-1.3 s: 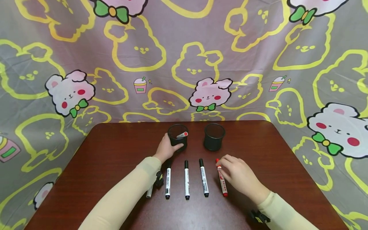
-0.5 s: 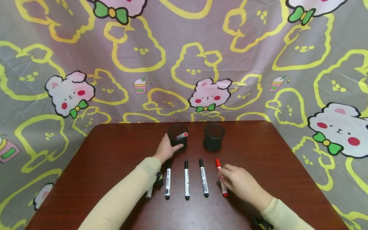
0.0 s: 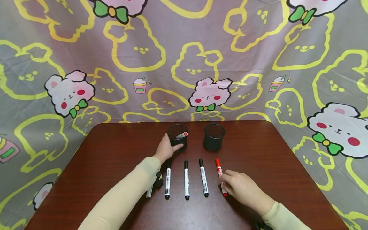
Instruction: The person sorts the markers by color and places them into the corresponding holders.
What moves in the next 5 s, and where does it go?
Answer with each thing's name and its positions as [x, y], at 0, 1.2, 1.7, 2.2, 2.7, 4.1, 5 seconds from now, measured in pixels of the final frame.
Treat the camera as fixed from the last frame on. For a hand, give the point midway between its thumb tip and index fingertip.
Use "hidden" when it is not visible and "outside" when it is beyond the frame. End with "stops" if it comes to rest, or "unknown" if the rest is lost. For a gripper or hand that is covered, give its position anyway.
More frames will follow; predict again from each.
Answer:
white marker with red cap: [221, 178] [220, 177] [219, 177] [221, 178] [219, 177] [218, 173] [219, 170]
right hand: [222, 185] [221, 194] [222, 196] [222, 195] [222, 196] [217, 186] [218, 181]

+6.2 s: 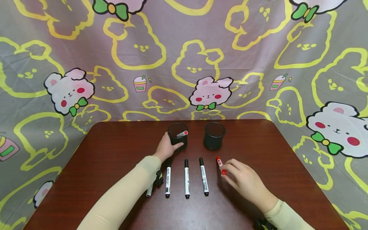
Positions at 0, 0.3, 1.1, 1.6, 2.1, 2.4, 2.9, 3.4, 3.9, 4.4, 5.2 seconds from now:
white marker with red cap: [221, 165] [221, 165] [222, 160] [222, 160] [222, 158] [222, 158] [222, 154] [222, 150] [222, 146] [221, 144] [217, 140]
right hand: [221, 173] [221, 170] [222, 165] [222, 163] [223, 160] [223, 159] [222, 154] [223, 150] [226, 146] [225, 143] [222, 138]

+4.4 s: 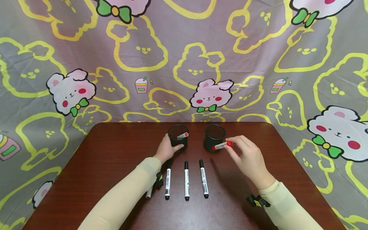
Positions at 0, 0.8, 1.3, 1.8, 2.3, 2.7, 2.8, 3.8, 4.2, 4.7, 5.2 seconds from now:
white marker with red cap: [221, 146] [217, 142] [215, 139] [212, 135] [208, 133] [206, 132] [206, 132] [204, 130] [202, 130] [199, 130] [197, 131]
right hand: [226, 145] [222, 140] [221, 137] [218, 133] [214, 131] [211, 130] [211, 130] [209, 127] [207, 127] [204, 127] [202, 128]

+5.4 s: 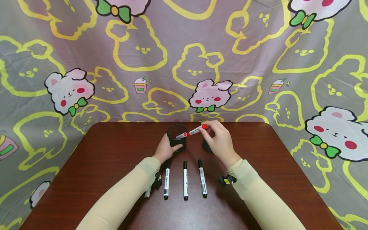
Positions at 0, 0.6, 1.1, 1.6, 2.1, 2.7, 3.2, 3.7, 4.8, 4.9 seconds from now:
white marker with red cap: [195, 130] [192, 132] [188, 132] [186, 133] [184, 134] [182, 135] stops
right hand: [200, 128] [197, 129] [193, 129] [191, 128] [189, 129] [186, 132] [185, 133] [183, 135] stops

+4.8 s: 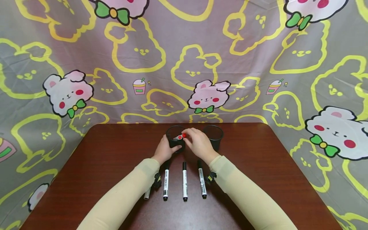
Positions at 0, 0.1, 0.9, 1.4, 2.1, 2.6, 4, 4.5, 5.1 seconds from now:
left hand: [175, 141] [174, 140] [174, 140] [175, 140] [175, 140] [175, 140] [165, 138] [161, 138] [163, 145]
right hand: [183, 137] [183, 136] [189, 135] [193, 134] [197, 136] [200, 139] [211, 142] [215, 142] [217, 146]

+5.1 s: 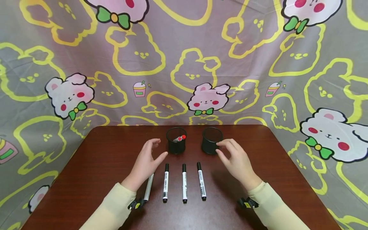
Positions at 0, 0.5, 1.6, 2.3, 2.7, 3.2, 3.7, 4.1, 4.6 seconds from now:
left hand: [163, 147] [163, 153] [163, 163] [160, 168] [157, 171] [154, 178] [153, 181] [152, 182] [151, 185]
right hand: [216, 148] [217, 151] [217, 154] [219, 150] [224, 147] [225, 145] [223, 142] [221, 143] [217, 144]

